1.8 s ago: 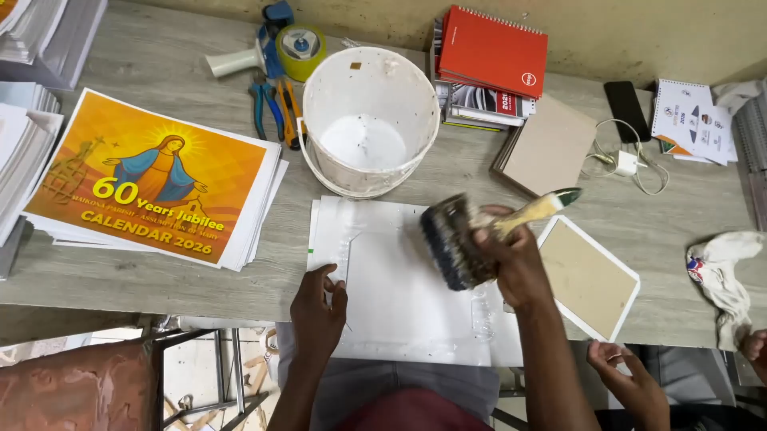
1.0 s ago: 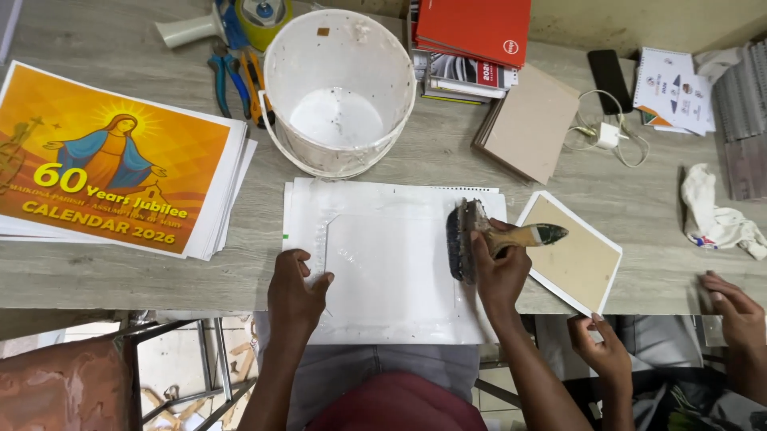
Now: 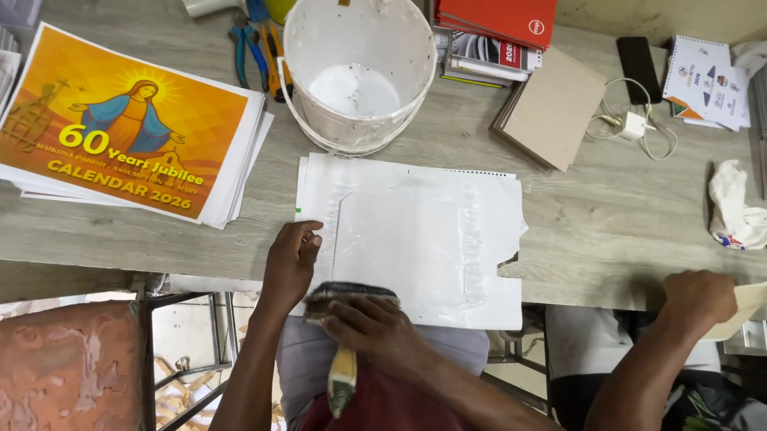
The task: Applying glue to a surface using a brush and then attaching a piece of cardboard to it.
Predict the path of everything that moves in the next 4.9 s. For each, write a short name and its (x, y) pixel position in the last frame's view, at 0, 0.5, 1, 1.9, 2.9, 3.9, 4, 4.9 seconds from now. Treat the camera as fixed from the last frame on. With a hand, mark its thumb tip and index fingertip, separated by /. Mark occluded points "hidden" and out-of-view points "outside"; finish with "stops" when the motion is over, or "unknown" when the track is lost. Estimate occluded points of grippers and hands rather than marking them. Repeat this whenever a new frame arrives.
wide glue brush with wooden handle: (348, 329) (372, 263) (403, 208) (415, 353) (410, 145) stops
brown cardboard rectangle: (554, 109) (554, 109) (554, 109) (554, 109) (562, 96) (650, 155) (569, 193) (408, 249)
left hand: (316, 238)/(321, 226) (304, 241)/(304, 221) (345, 248)/(312, 218) (338, 237)/(318, 227) (324, 233)/(319, 225) (309, 232)/(309, 225) (314, 232)/(314, 223) (341, 258)/(347, 232)
right hand: (339, 327)/(327, 323) (367, 276)/(363, 271) (383, 206)/(402, 201) (400, 359)/(391, 344) (519, 148)/(538, 116) (744, 185)/(708, 194) (656, 204)/(639, 209) (455, 268)/(470, 250)

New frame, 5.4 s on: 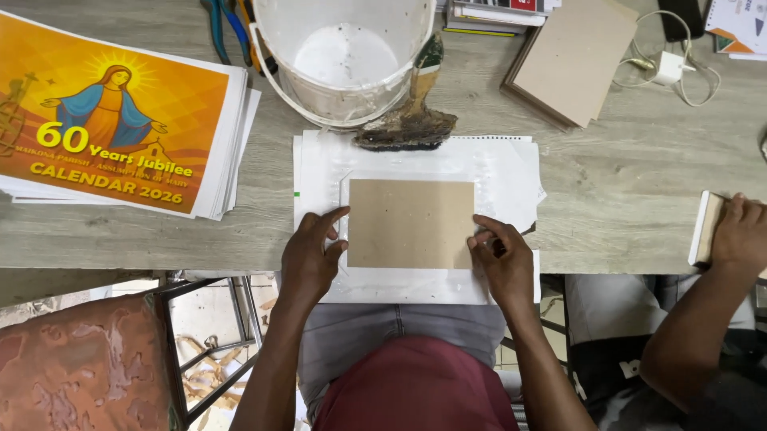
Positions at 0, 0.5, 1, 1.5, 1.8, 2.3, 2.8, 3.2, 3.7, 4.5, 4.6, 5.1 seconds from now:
left hand: (340, 243)/(345, 211) (341, 243)/(346, 212) (338, 241)/(345, 210) (340, 243)/(346, 212) (340, 244)/(345, 212) (341, 242)/(345, 212) (340, 243)/(345, 211) (341, 243)/(345, 211) (342, 241)/(346, 211) (352, 239)/(367, 221) (364, 246)/(378, 228) (377, 248)/(384, 233)
right hand: (470, 243)/(475, 221) (466, 247)/(469, 226) (467, 246)/(468, 225) (467, 246)/(468, 225) (467, 246)/(468, 225) (466, 245)/(468, 226) (468, 244)/(469, 224) (467, 243)/(469, 224) (467, 244)/(468, 225) (457, 232)/(455, 227) (435, 234)/(436, 228) (396, 276)/(398, 254)

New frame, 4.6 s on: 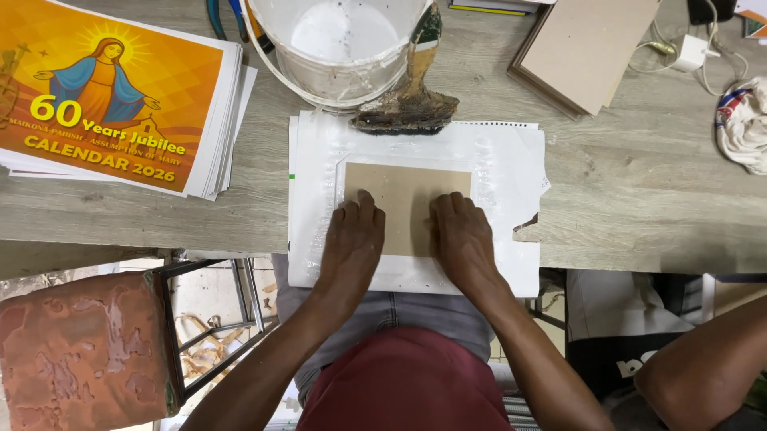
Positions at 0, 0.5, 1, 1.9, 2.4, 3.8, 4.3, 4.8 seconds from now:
wide glue brush with wooden handle: (411, 92) (411, 92) (411, 92) (411, 92) (411, 92) outside outside (410, 185)
brown cardboard rectangle: (406, 210) (399, 214) (397, 219) (397, 223) hidden hidden (567, 195) (567, 195)
cover sheet, white on one side and black on the other: (405, 210) (405, 210) (405, 210) (400, 214) (616, 192) (560, 203) stops
left hand: (360, 233)/(375, 215) (373, 235)/(381, 221) (370, 267)/(379, 244) (361, 293)/(386, 286) (379, 275)/(384, 262) (320, 210)/(323, 196) (322, 211)/(326, 197) (338, 228)/(316, 191)
right hand: (433, 224)/(435, 217) (392, 265)/(394, 242) (395, 264)/(395, 246) (382, 258)/(380, 258) (674, 242)/(668, 249) outside outside (399, 198)/(403, 169)

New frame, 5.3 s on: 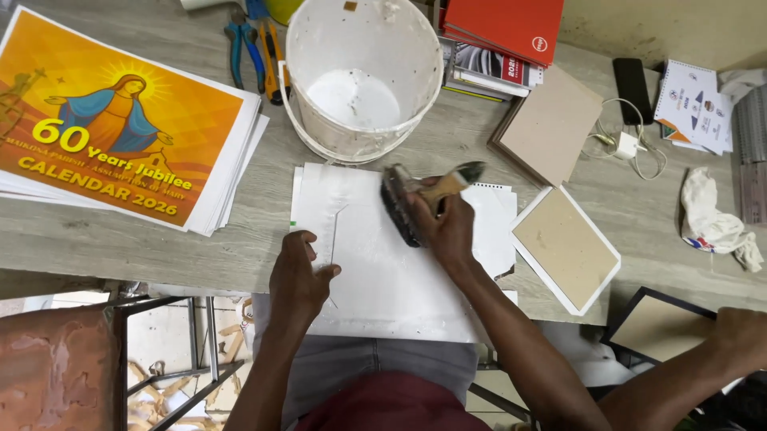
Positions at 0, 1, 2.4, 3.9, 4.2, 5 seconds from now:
wide glue brush with wooden handle: (419, 199) (390, 355) (444, 227) (407, 166) (412, 156) (412, 156)
left hand: (333, 268)/(311, 239) (336, 266)/(335, 260) (338, 265)/(316, 237) (312, 245)/(304, 229) (313, 248)/(306, 232) (313, 249)/(309, 235)
right hand: (401, 194)/(426, 199) (375, 363)/(370, 348) (434, 222)/(454, 236) (406, 177)/(406, 166) (505, 145)/(528, 116) (536, 163)/(544, 161)

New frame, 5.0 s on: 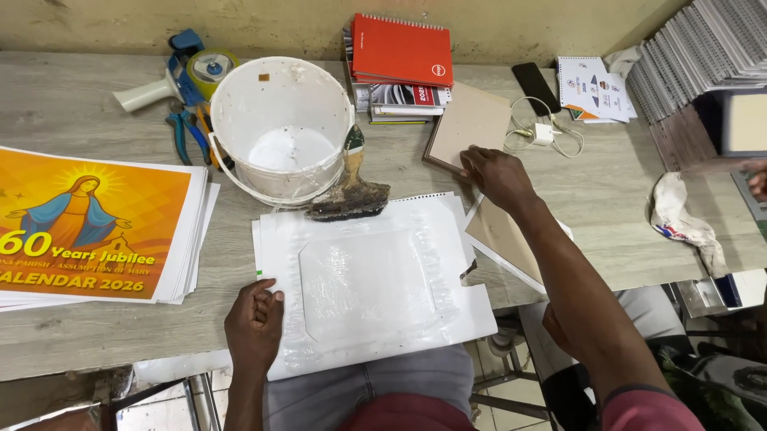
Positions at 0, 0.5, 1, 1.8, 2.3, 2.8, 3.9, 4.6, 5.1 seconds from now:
brown cardboard rectangle: (470, 128) (465, 207) (365, 287) (365, 281) (359, 281) (365, 277) (359, 271) (356, 271) (356, 276)
left hand: (279, 293)/(274, 283) (318, 312)/(292, 282) (304, 315)/(305, 280) (305, 310)/(305, 278) (303, 311)/(304, 277) (305, 310)/(305, 277) (306, 309)/(305, 275) (304, 308)/(308, 279) (351, 297)/(351, 273)
right hand: (463, 168)/(470, 164) (526, 224)/(539, 211) (426, 285)/(430, 273) (420, 289)/(418, 270) (418, 289)/(416, 270) (419, 291)/(416, 271) (417, 288)/(416, 269) (414, 287)/(409, 282) (368, 334)/(365, 313)

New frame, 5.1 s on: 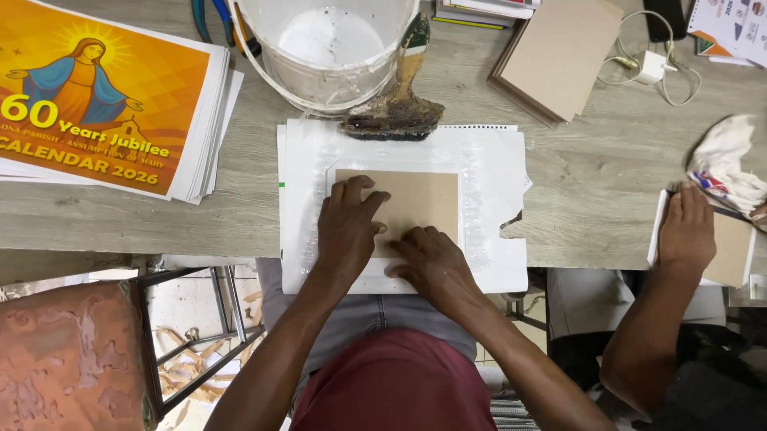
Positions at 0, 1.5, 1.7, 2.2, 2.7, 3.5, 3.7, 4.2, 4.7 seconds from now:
wide glue brush with wooden handle: (398, 99) (398, 99) (398, 99) (395, 105) outside outside (486, 136) (390, 162) (433, 178)
brown cardboard rectangle: (395, 214) hidden (673, 184) (482, 210) stops
cover sheet, white on one side and black on the other: (394, 214) (664, 184) (642, 178) (566, 194) stops
left hand: (379, 227)/(384, 201) (372, 268)/(377, 251) (362, 261)/(365, 240) (291, 204)/(292, 188) (301, 206)/(302, 192) (300, 206)/(304, 195) (307, 205)/(310, 193) (329, 232)/(295, 177) (332, 231)/(296, 176)
right hand: (393, 269)/(392, 247) (692, 238)/(686, 238) (600, 220)/(593, 220) (396, 115)/(412, 93) outside outside (483, 138)/(487, 116) (378, 169)/(382, 143) (419, 180)/(440, 196)

